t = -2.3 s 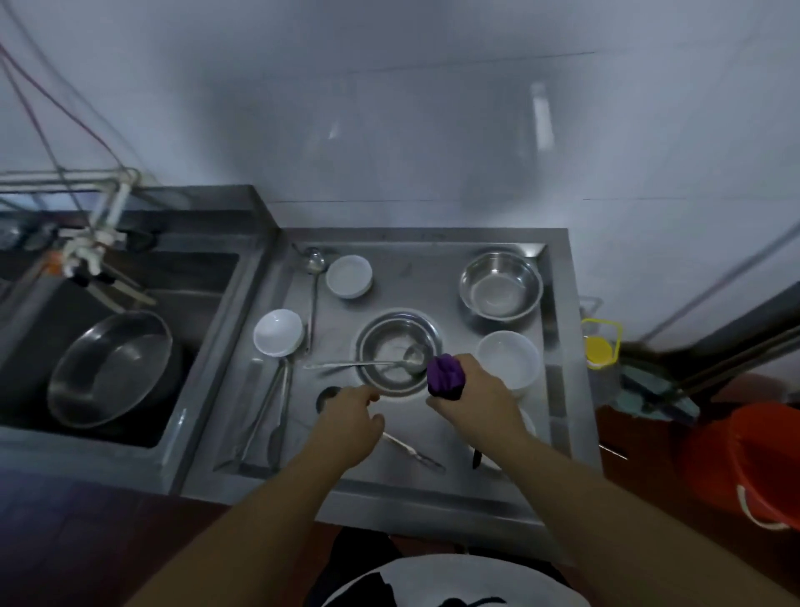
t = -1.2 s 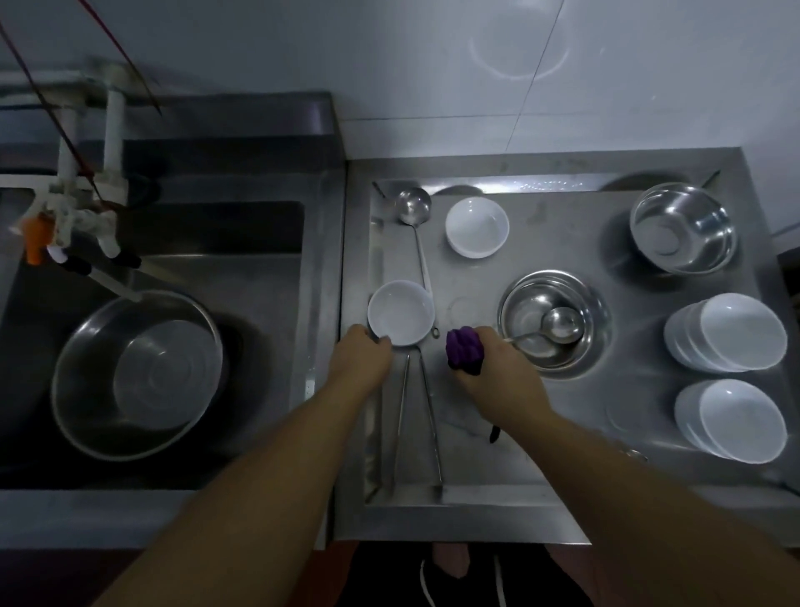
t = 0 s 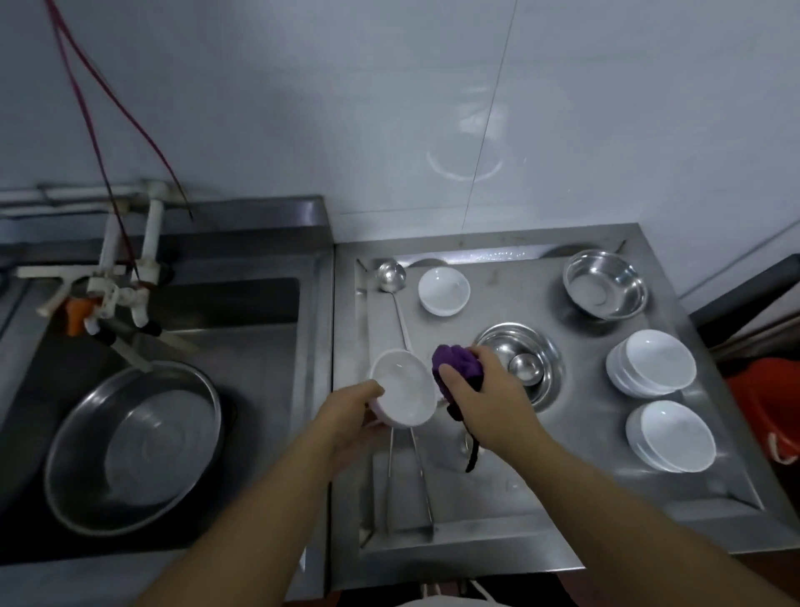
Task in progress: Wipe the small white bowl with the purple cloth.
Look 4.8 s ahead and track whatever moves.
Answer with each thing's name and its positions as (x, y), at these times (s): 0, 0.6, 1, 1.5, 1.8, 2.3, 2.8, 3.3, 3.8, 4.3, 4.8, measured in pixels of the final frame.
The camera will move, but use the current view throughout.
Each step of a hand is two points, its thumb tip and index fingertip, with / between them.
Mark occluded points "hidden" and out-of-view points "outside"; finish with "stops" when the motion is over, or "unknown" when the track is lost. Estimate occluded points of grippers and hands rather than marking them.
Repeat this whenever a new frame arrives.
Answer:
purple cloth: (456, 369) (553, 331) (577, 338) (612, 439) (564, 392) (597, 411) (585, 383) (612, 433) (640, 425) (640, 334) (667, 285)
small white bowl: (404, 388) (502, 336) (546, 357) (529, 371) (501, 350) (514, 348) (526, 352) (549, 358) (577, 332) (551, 331) (593, 366)
left hand: (382, 395)/(384, 394) (507, 314)/(513, 319) (558, 328)/(555, 324) (586, 352)/(551, 337) (543, 332)/(537, 317) (553, 329)/(519, 305) (577, 337)/(544, 315) (601, 397)/(539, 287) (516, 334)/(544, 329) (547, 322)/(551, 308) (618, 373)/(593, 351)
right hand: (442, 369)/(455, 356) (548, 351)/(525, 305) (568, 355)/(542, 324) (560, 373)/(546, 378) (559, 319)/(528, 316) (536, 333)/(542, 355) (565, 308)/(543, 319) (595, 313)/(538, 332) (674, 302)/(606, 302) (687, 274)/(644, 270) (667, 276)/(645, 247)

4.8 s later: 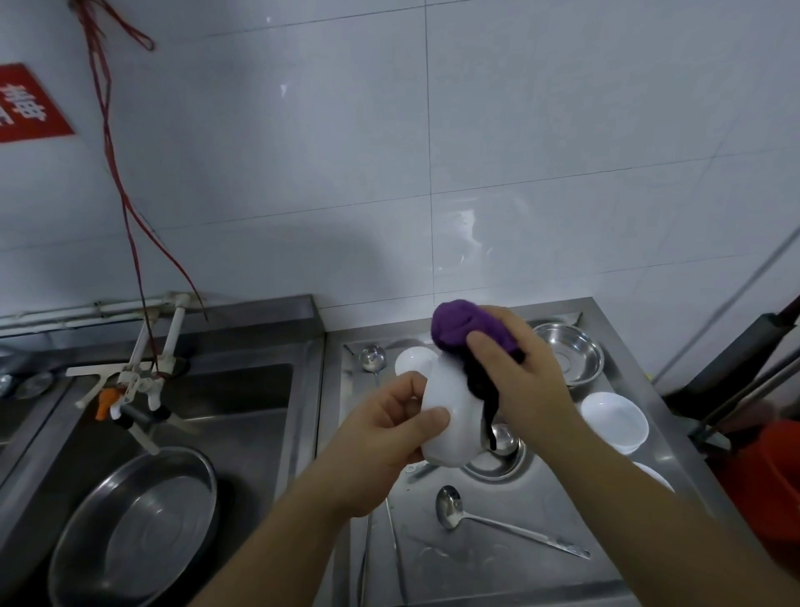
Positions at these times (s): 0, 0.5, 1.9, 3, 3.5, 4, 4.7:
purple cloth: (472, 344) (497, 386) (468, 383) (437, 425) (477, 491) (680, 594) outside
small white bowl: (452, 408) (452, 361) (428, 356) (387, 400) (431, 448) (603, 523) (756, 561)
left hand: (443, 406)/(449, 396) (437, 373)/(445, 356) (425, 364)/(437, 339) (398, 450)/(409, 416) (383, 441)/(395, 442) (547, 500)/(562, 499) (704, 533)/(704, 529)
right hand: (469, 338)/(456, 321) (484, 322)/(458, 331) (479, 343)/(471, 331) (413, 381)/(425, 378) (470, 438)/(463, 437) (668, 526)/(660, 525) outside

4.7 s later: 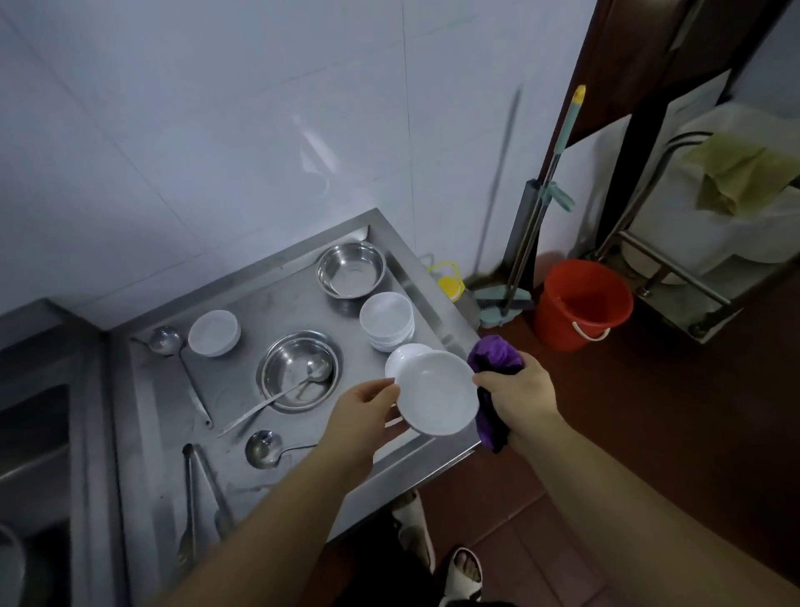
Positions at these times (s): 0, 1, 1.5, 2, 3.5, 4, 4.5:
purple cloth: (494, 382) (450, 334) (444, 333) (430, 311) (234, 353) (247, 347) (248, 359)
small white bowl: (436, 392) (416, 362) stops
small white bowl: (214, 333) (214, 333) (214, 333) (214, 333) (214, 333) (214, 332) (201, 348)
left hand: (398, 388)/(402, 384) (387, 369)/(389, 368) (383, 369)/(386, 366) (367, 381)/(364, 377) (177, 405)/(184, 400) (199, 347)/(206, 362) (190, 361)/(199, 367)
right hand: (473, 377)/(490, 359) (444, 348)/(447, 335) (435, 347)/(441, 333) (429, 332)/(426, 307) (237, 365)/(233, 356) (244, 358)/(245, 345) (239, 372)/(244, 354)

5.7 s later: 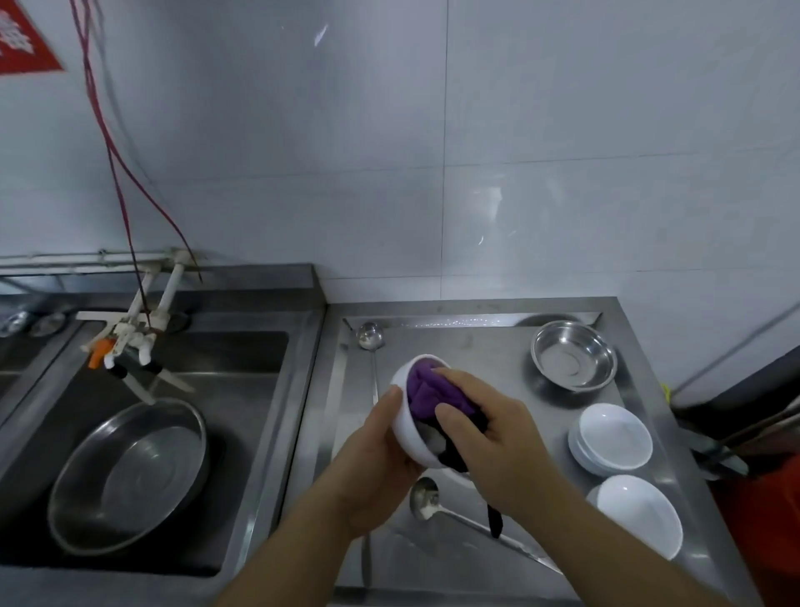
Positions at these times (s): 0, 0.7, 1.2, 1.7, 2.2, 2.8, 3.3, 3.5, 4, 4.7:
purple cloth: (438, 395) (434, 472) (378, 447) (429, 482) (412, 451) (433, 482) (434, 485) (438, 483) (441, 442) (411, 383)
small white bowl: (422, 411) (379, 404) (357, 408) (378, 411) (372, 416) (375, 411) (394, 416) (407, 401) (385, 380) (384, 447)
left hand: (398, 388)/(433, 396) (378, 384)/(396, 354) (332, 372)/(394, 380) (385, 376)/(382, 363) (381, 405)/(396, 386) (396, 429)/(374, 347) (392, 414)/(383, 344) (345, 383)/(397, 399) (334, 362)/(368, 349) (384, 443)/(400, 433)
right hand: (441, 408)/(422, 380) (389, 375)/(396, 404) (364, 379)/(350, 376) (378, 386)/(381, 414) (390, 377)/(376, 404) (388, 396)/(373, 417) (418, 388)/(397, 388) (443, 384)/(415, 373) (469, 367)/(439, 368) (404, 364)/(405, 338)

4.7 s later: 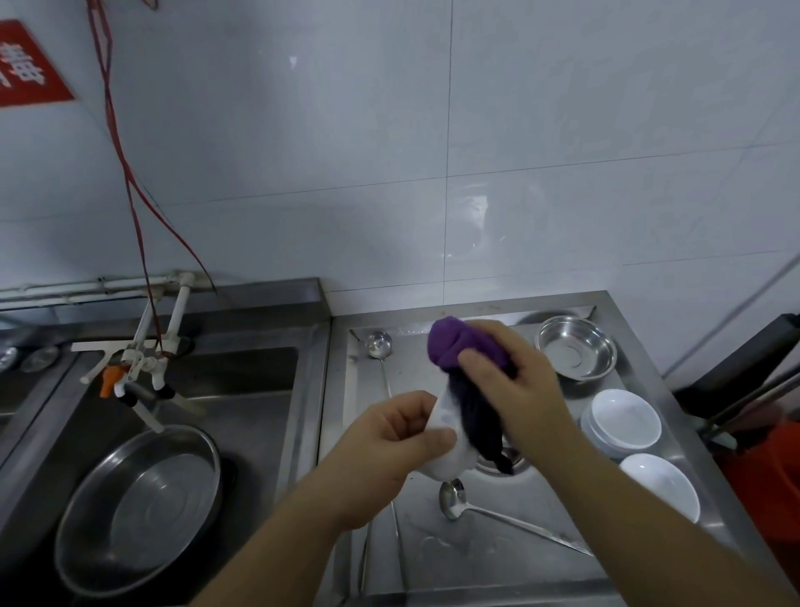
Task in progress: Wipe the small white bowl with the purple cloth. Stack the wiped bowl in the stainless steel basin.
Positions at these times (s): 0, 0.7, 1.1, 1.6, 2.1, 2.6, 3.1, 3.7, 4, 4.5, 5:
purple cloth: (468, 373) (518, 409) (509, 416) (529, 425) (521, 432) (511, 453) (509, 532) (500, 580) (508, 590) stops
small white bowl: (450, 434) (494, 386) (473, 401) (497, 396) (511, 373) (487, 389) (442, 475) (435, 515) (461, 508) (534, 486) (577, 496)
left hand: (449, 430)/(460, 421) (491, 428)/(497, 398) (451, 380)/(469, 360) (483, 412)/(492, 379) (506, 416)/(520, 390) (491, 443)/(485, 443) (445, 507)/(438, 513) (438, 547)/(432, 549) (464, 539)/(459, 540) (548, 534)/(542, 507) (527, 481)/(533, 475)
right hand: (462, 355)/(455, 333) (504, 361)/(474, 371) (495, 352)/(478, 355) (515, 365)/(493, 363) (519, 358)/(482, 372) (511, 389)/(482, 401) (513, 483)/(505, 493) (469, 604)/(475, 563) (498, 513)/(494, 526) (563, 485)/(550, 475) (617, 509)/(610, 490)

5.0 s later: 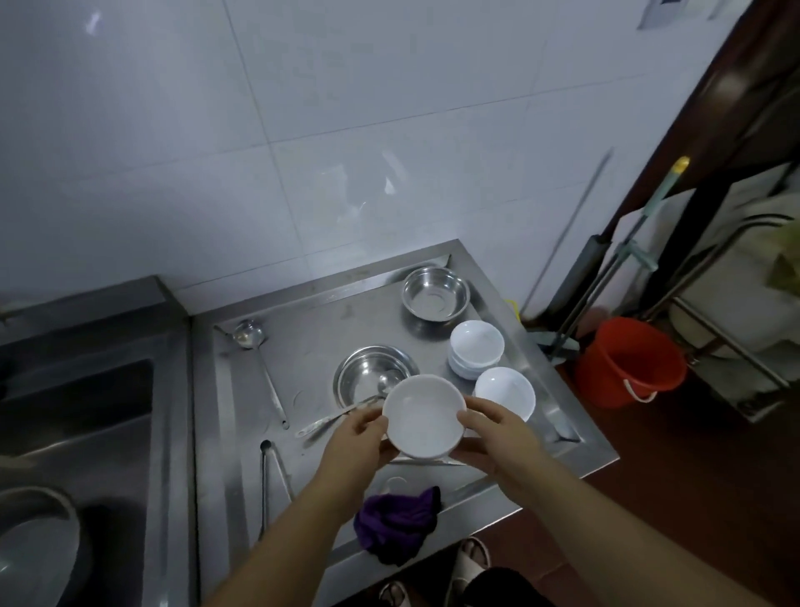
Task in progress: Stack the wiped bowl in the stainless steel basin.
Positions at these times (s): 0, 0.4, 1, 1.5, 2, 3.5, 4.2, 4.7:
small white bowl: (424, 415) (475, 392) (512, 384) (507, 388) stops
stack of white bowls: (475, 349) (475, 349) (475, 349) (475, 349) (475, 349) (441, 279) (436, 281) (442, 274)
left hand: (384, 418)/(389, 411) (439, 397)/(438, 391) (489, 394)/(487, 388) (484, 401)/(486, 390) (447, 363)/(452, 363) (418, 280)/(428, 288) (416, 282)/(415, 297) (457, 351)/(461, 360)
right hand: (457, 416)/(450, 402) (509, 383)/(500, 379) (532, 374)/(525, 370) (528, 383)/(523, 374) (514, 336)/(509, 341) (459, 267)/(451, 277) (455, 271)/(450, 279) (497, 339)/(492, 343)

